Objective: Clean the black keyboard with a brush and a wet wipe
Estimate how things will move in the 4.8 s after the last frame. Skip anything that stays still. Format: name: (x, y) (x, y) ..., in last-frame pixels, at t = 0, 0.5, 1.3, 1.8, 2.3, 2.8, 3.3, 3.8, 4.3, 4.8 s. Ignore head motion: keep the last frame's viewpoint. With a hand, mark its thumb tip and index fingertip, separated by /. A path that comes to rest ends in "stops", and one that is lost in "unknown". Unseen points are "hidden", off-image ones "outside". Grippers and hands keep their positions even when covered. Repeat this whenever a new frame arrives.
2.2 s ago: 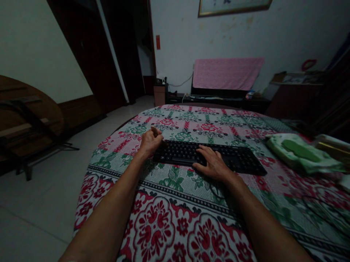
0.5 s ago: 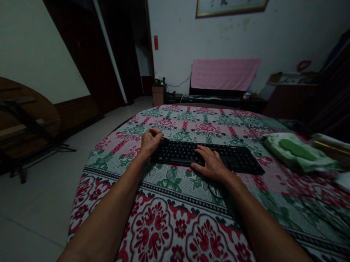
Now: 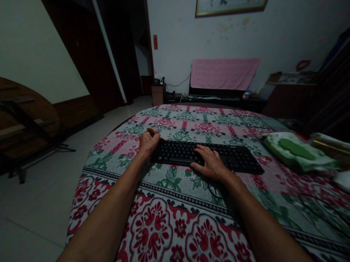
wooden-handled brush: (155, 135) (151, 135) (155, 138) (155, 140) (154, 141) (154, 142) (158, 142) (162, 144) (154, 142) (152, 140)
left hand: (158, 134)/(158, 133) (152, 134)/(152, 130) (154, 134)/(156, 132) (156, 136)/(156, 134) (156, 138)/(157, 136) (156, 139)/(157, 138) (160, 140)/(161, 140) (163, 141)/(165, 139) (155, 140)/(156, 139) (155, 139)/(157, 137)

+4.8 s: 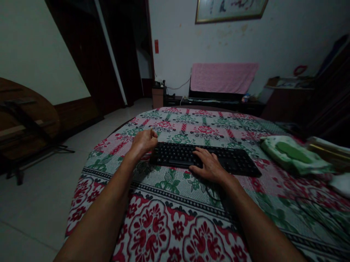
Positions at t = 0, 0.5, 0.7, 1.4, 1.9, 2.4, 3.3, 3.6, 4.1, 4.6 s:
wooden-handled brush: (151, 143) (164, 141) (166, 146) (162, 142) (161, 144) (159, 139) (158, 133) (158, 135) (163, 136) (163, 136)
left hand: (154, 141)/(156, 139) (167, 139)/(170, 138) (168, 141)/(172, 139) (164, 140)/(167, 138) (164, 140)/(165, 136) (163, 137)/(162, 133) (162, 131)/(160, 131) (160, 134)/(159, 133) (164, 134)/(162, 132) (165, 133)/(162, 132)
right hand: (192, 167)/(192, 153) (191, 168)/(192, 154) (191, 168)/(193, 154) (191, 169)/(193, 154) (191, 169)/(192, 154) (191, 168)/(192, 154) (198, 160)/(201, 148) (228, 152)/(233, 149) (235, 155)/(240, 156) (233, 156)/(238, 157)

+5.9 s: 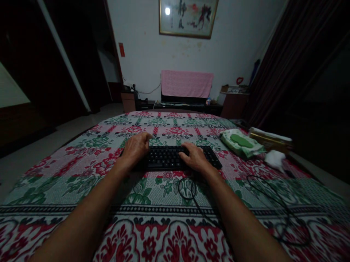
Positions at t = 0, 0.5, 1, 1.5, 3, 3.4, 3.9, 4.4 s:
wooden-handled brush: (150, 137) (164, 149) (170, 147) (172, 151) (266, 155) (268, 158) (261, 163) hidden
left hand: (146, 141)/(147, 139) (162, 150)/(165, 147) (162, 149)/(162, 148) (167, 151)/(168, 149) (179, 152)/(177, 149) (184, 153)/(182, 150) (242, 175)/(239, 172) (279, 177)/(279, 177)
right hand: (180, 153)/(180, 147) (169, 151)/(165, 153) (177, 150)/(174, 151) (178, 154)/(174, 157) (276, 166)/(275, 165) (271, 168)/(268, 167) (265, 167)/(263, 170) (288, 174)/(288, 171)

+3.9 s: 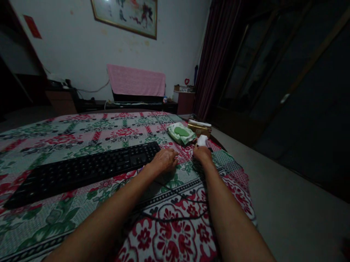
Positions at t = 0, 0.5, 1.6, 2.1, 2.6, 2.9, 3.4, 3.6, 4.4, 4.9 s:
small black tool with metal tip: (211, 149) (210, 147) (129, 139) (117, 141) (117, 150) (117, 152) (117, 152) (119, 150) hidden hidden
left hand: (177, 160)/(177, 158) (201, 154)/(203, 153) (122, 136)/(124, 137) (108, 142)/(111, 141) (109, 143)/(112, 140) (111, 146)/(114, 141) (113, 143)/(115, 142) (115, 143)/(116, 145) (107, 149)/(109, 145) (105, 153)/(103, 156)
right hand: (196, 148)/(196, 151) (209, 150)/(210, 147) (129, 147)/(130, 140) (120, 141)/(122, 138) (116, 150)/(116, 151) (115, 154)/(116, 156) (116, 154)/(117, 156) (114, 154)/(118, 158) (165, 145)/(166, 142) (149, 144)/(152, 139)

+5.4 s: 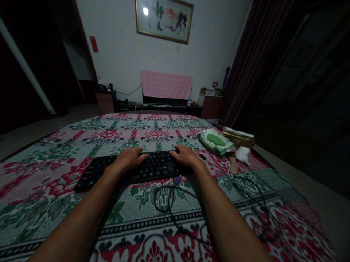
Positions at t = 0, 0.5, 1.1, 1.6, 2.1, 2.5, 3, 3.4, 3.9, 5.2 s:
green and white wet wipe pack: (216, 142) (216, 142) (215, 140) (209, 139) (191, 139) (184, 139) (180, 141) (164, 143) stops
left hand: (147, 155)/(142, 151) (150, 152)/(146, 149) (165, 150)/(165, 148) (162, 150)/(162, 147) (163, 150)/(164, 147) (172, 148)/(175, 144) (174, 143)/(174, 143) (153, 142)/(155, 143) (155, 147)/(158, 148) (157, 151)/(162, 151)
right hand: (170, 152)/(174, 150) (200, 144)/(202, 140) (219, 149)/(218, 145) (208, 143)/(206, 141) (179, 135)/(179, 135) (194, 138)/(190, 134) (185, 142)/(185, 143) (172, 144)/(169, 145) (173, 147)/(169, 140) (169, 129)/(177, 128)

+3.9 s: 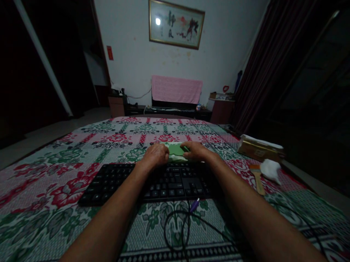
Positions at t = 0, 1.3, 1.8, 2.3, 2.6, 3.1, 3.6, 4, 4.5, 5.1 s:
left hand: (166, 155)/(169, 156) (168, 160)/(173, 159) (168, 160)/(172, 159) (170, 158)/(174, 154) (168, 162)/(177, 154) (165, 158)/(169, 153) (165, 158)/(168, 156) stops
right hand: (185, 156)/(180, 147) (181, 135)/(189, 134) (184, 143)/(182, 144) (182, 146)/(178, 143) (179, 148)/(171, 140) (183, 145)/(177, 142) (179, 152)/(176, 153) stops

